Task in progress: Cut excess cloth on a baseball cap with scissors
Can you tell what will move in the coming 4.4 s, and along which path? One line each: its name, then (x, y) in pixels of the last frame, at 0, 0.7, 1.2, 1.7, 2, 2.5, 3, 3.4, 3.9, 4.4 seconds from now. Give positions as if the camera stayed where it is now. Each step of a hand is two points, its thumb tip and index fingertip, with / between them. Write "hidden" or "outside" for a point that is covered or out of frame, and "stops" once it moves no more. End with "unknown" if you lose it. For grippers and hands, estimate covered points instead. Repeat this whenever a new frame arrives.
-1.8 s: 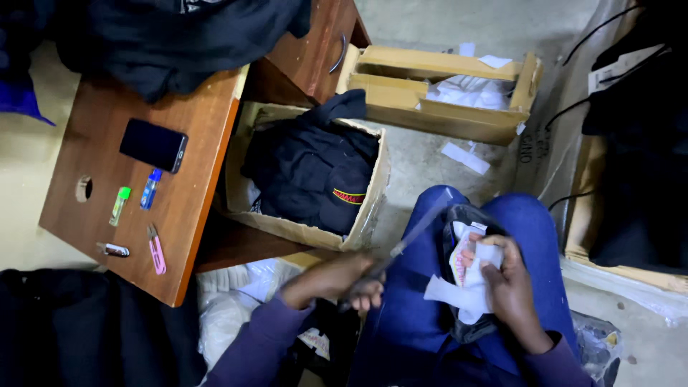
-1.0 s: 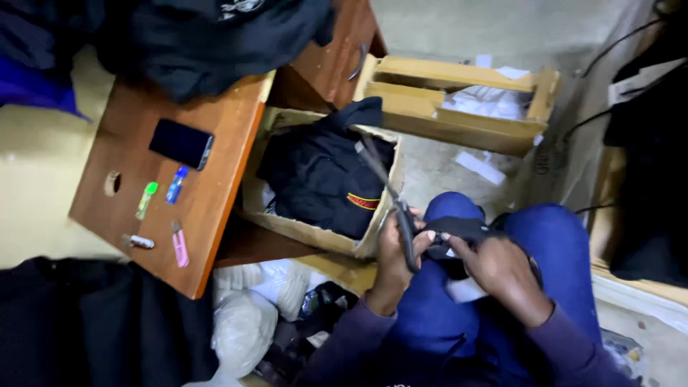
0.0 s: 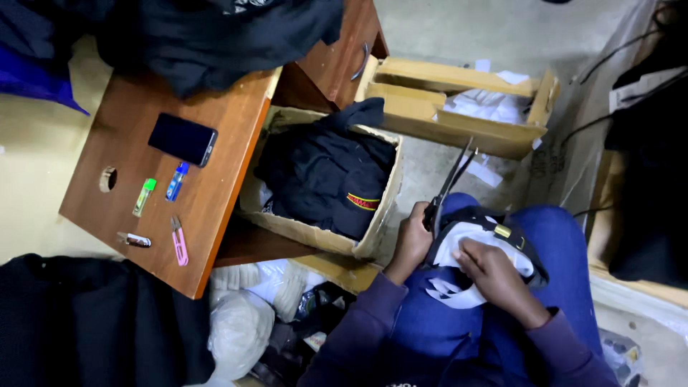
large black-handled scissors: (443, 196) (434, 193) (492, 214) (402, 199) (428, 289) (424, 274) (436, 256) (452, 245) (462, 239) (442, 192)
black embroidered baseball cap: (486, 247) (485, 245) (537, 243) (517, 224) (499, 226) (498, 218) (501, 214) (502, 212) (501, 211) (503, 206)
long white cloth scrap: (460, 296) (446, 306) (511, 320) (474, 291) (469, 285) (476, 280) (478, 277) (479, 277) (479, 276) (473, 279)
left hand: (438, 222)/(432, 211) (435, 224)/(432, 207) (491, 243)/(493, 243) (423, 228)/(419, 207) (424, 326)/(427, 306) (410, 307)/(413, 308) (419, 290)/(421, 287) (441, 279)/(441, 279) (445, 271)/(445, 272) (437, 216)/(437, 219)
right hand: (454, 253)/(460, 264) (441, 256)/(454, 271) (506, 252)/(515, 276) (505, 234)/(498, 259) (481, 227)/(484, 250) (486, 219)/(490, 250) (491, 217)/(490, 242) (492, 218)/(488, 240) (490, 216)/(489, 238) (477, 227)/(475, 244)

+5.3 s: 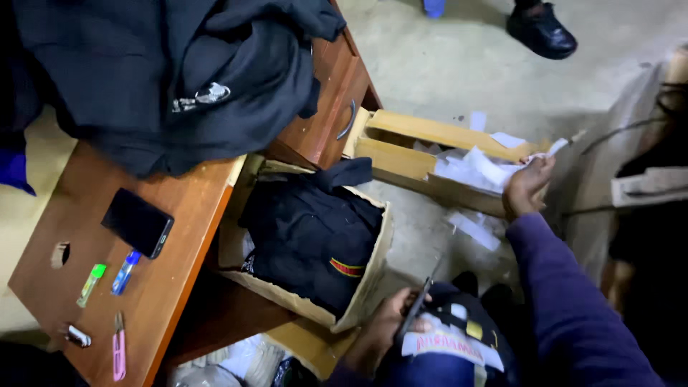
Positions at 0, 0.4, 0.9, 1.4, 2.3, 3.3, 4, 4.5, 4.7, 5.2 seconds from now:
large black-handled scissors: (423, 293) (416, 282) (423, 309) (445, 355) outside outside outside outside outside outside
black embroidered baseball cap: (457, 339) (447, 329) (493, 356) outside (504, 365) (509, 362) (504, 361) (499, 364) (504, 372) (506, 374)
long white cloth scrap: (495, 169) (475, 172) hidden hidden hidden hidden hidden hidden hidden hidden
left hand: (429, 331)/(429, 300) (422, 324)/(422, 294) (455, 351)/(449, 343) outside outside outside outside outside outside outside
right hand: (542, 155)/(541, 160) (493, 184)/(499, 168) (501, 367)/(497, 359) outside outside outside outside outside/(529, 366) outside outside/(530, 372)

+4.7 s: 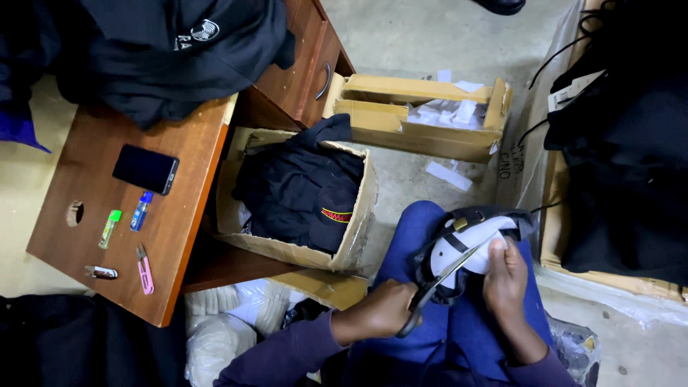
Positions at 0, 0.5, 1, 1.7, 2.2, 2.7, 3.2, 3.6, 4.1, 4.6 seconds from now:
large black-handled scissors: (439, 279) (441, 278) (445, 280) (441, 277) (424, 270) (450, 195) (339, 199) (303, 231) (295, 235) (296, 219)
black embroidered baseball cap: (469, 247) (470, 248) (472, 245) (469, 242) (450, 232) (445, 235) (386, 216) (317, 260) (311, 357) hidden
short white cloth scrap: (484, 254) (481, 256) (481, 256) (477, 256) (460, 265) (461, 255) (465, 114) (460, 98) stops
left hand: (417, 317)/(410, 310) (431, 312)/(433, 307) (435, 311)/(436, 312) (434, 305)/(432, 312) (418, 304)/(408, 308) (437, 231)/(426, 207) (367, 220)/(359, 210) (303, 255)/(298, 244) (308, 257)/(293, 249) (311, 229)/(300, 227)
right hand: (497, 241)/(486, 251) (495, 245)/(485, 234) (494, 246)/(488, 232) (489, 245)/(484, 230) (464, 252)/(457, 250) (467, 246)/(459, 244) (477, 117)/(478, 118) (480, 134)/(480, 133) (484, 195)/(480, 196) (453, 231)/(449, 232)

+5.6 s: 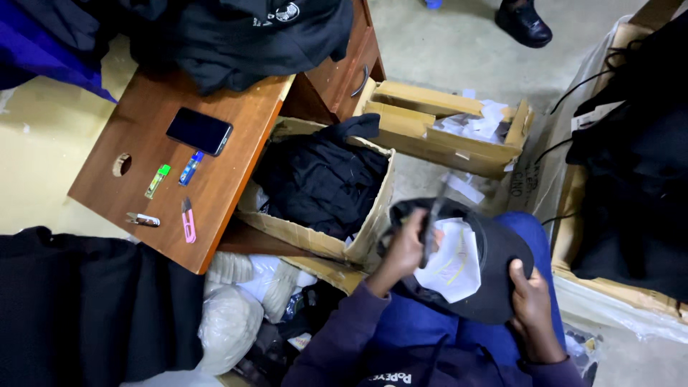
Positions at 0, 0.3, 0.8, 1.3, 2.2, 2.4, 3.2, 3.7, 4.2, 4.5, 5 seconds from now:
large black-handled scissors: (432, 220) (459, 214) (465, 208) (473, 213) (467, 221) (478, 223) (475, 194) (480, 191) (455, 199) (432, 182) (432, 205)
black embroidered baseball cap: (460, 261) (474, 264) (465, 262) (467, 256) (472, 252) (483, 240) (476, 236) (477, 237) (465, 234) (466, 229) (451, 229)
left hand: (441, 239)/(437, 222) (474, 254)/(451, 226) (459, 235)/(445, 210) (441, 233)/(448, 206) (470, 257)/(453, 244) (453, 239)/(437, 232) (456, 223)/(451, 200) (461, 220)/(456, 199) (465, 237)/(467, 213) (458, 210)/(456, 191) (453, 215)/(440, 200)
right hand: (517, 261)/(509, 256) (535, 252)/(508, 242) (515, 245)/(505, 246) (509, 239)/(507, 237) (498, 249)/(502, 257) (515, 238)/(509, 239) (501, 236)/(493, 241) (499, 234)/(495, 246) (491, 224)/(517, 219) (506, 208)/(498, 217) (487, 276)/(477, 260)

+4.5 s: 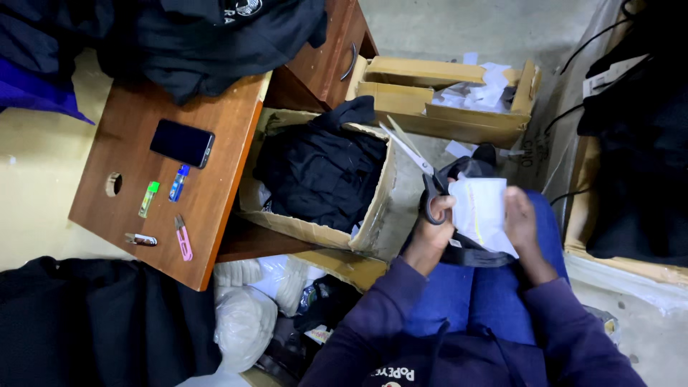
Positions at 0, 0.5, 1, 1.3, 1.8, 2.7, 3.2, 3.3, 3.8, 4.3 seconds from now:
large black-handled scissors: (427, 172) (428, 197) (415, 191) (412, 195) (435, 189) (427, 197) (433, 193) (436, 191) (435, 199) (423, 197)
black embroidered baseball cap: (469, 215) (452, 218) (454, 223) (456, 230) (454, 225) (453, 227) (456, 230) (453, 223) (470, 199) (457, 201)
left hand: (456, 200)/(453, 179) (451, 206)/(438, 190) (445, 211)/(435, 212) (438, 213)/(431, 209) (450, 227)/(432, 206) (447, 235)/(436, 213) (449, 231)/(439, 206) (454, 227)/(440, 203) (437, 227)/(419, 213) (440, 227)/(421, 215)
right hand: (511, 190)/(502, 200) (491, 269)/(479, 253) (492, 281)/(474, 262) (494, 290)/(479, 272) (476, 280)/(465, 269) (482, 254)/(506, 229) (469, 237)/(475, 236) (479, 233)/(479, 232) (492, 217)/(500, 216) (483, 224)/(506, 213)

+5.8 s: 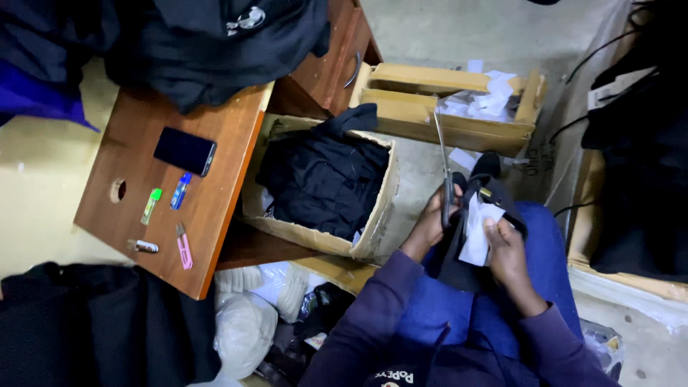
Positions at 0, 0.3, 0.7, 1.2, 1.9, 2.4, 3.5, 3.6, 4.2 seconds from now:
large black-handled scissors: (446, 174) (445, 174) (434, 296) (419, 318) (441, 285) (447, 276) (452, 256) (450, 255) (439, 206)
black embroidered baseball cap: (479, 231) (475, 229) (474, 224) (477, 226) (475, 222) (474, 220) (468, 211) (467, 212) (453, 227)
left hand: (464, 208)/(461, 193) (452, 205)/(446, 185) (439, 330)/(430, 320) (407, 364)/(406, 381) (441, 324)/(436, 336) (446, 309)/(446, 327) (454, 293)/(441, 297) (453, 289)/(438, 292) (439, 232)/(429, 203)
right hand: (486, 218)/(479, 225) (482, 218)/(476, 220) (476, 214)/(472, 226) (478, 213)/(474, 225) (481, 218)/(479, 223) (478, 223)/(475, 229) (476, 229)/(474, 231) (475, 229)/(474, 234) (481, 213)/(479, 222)

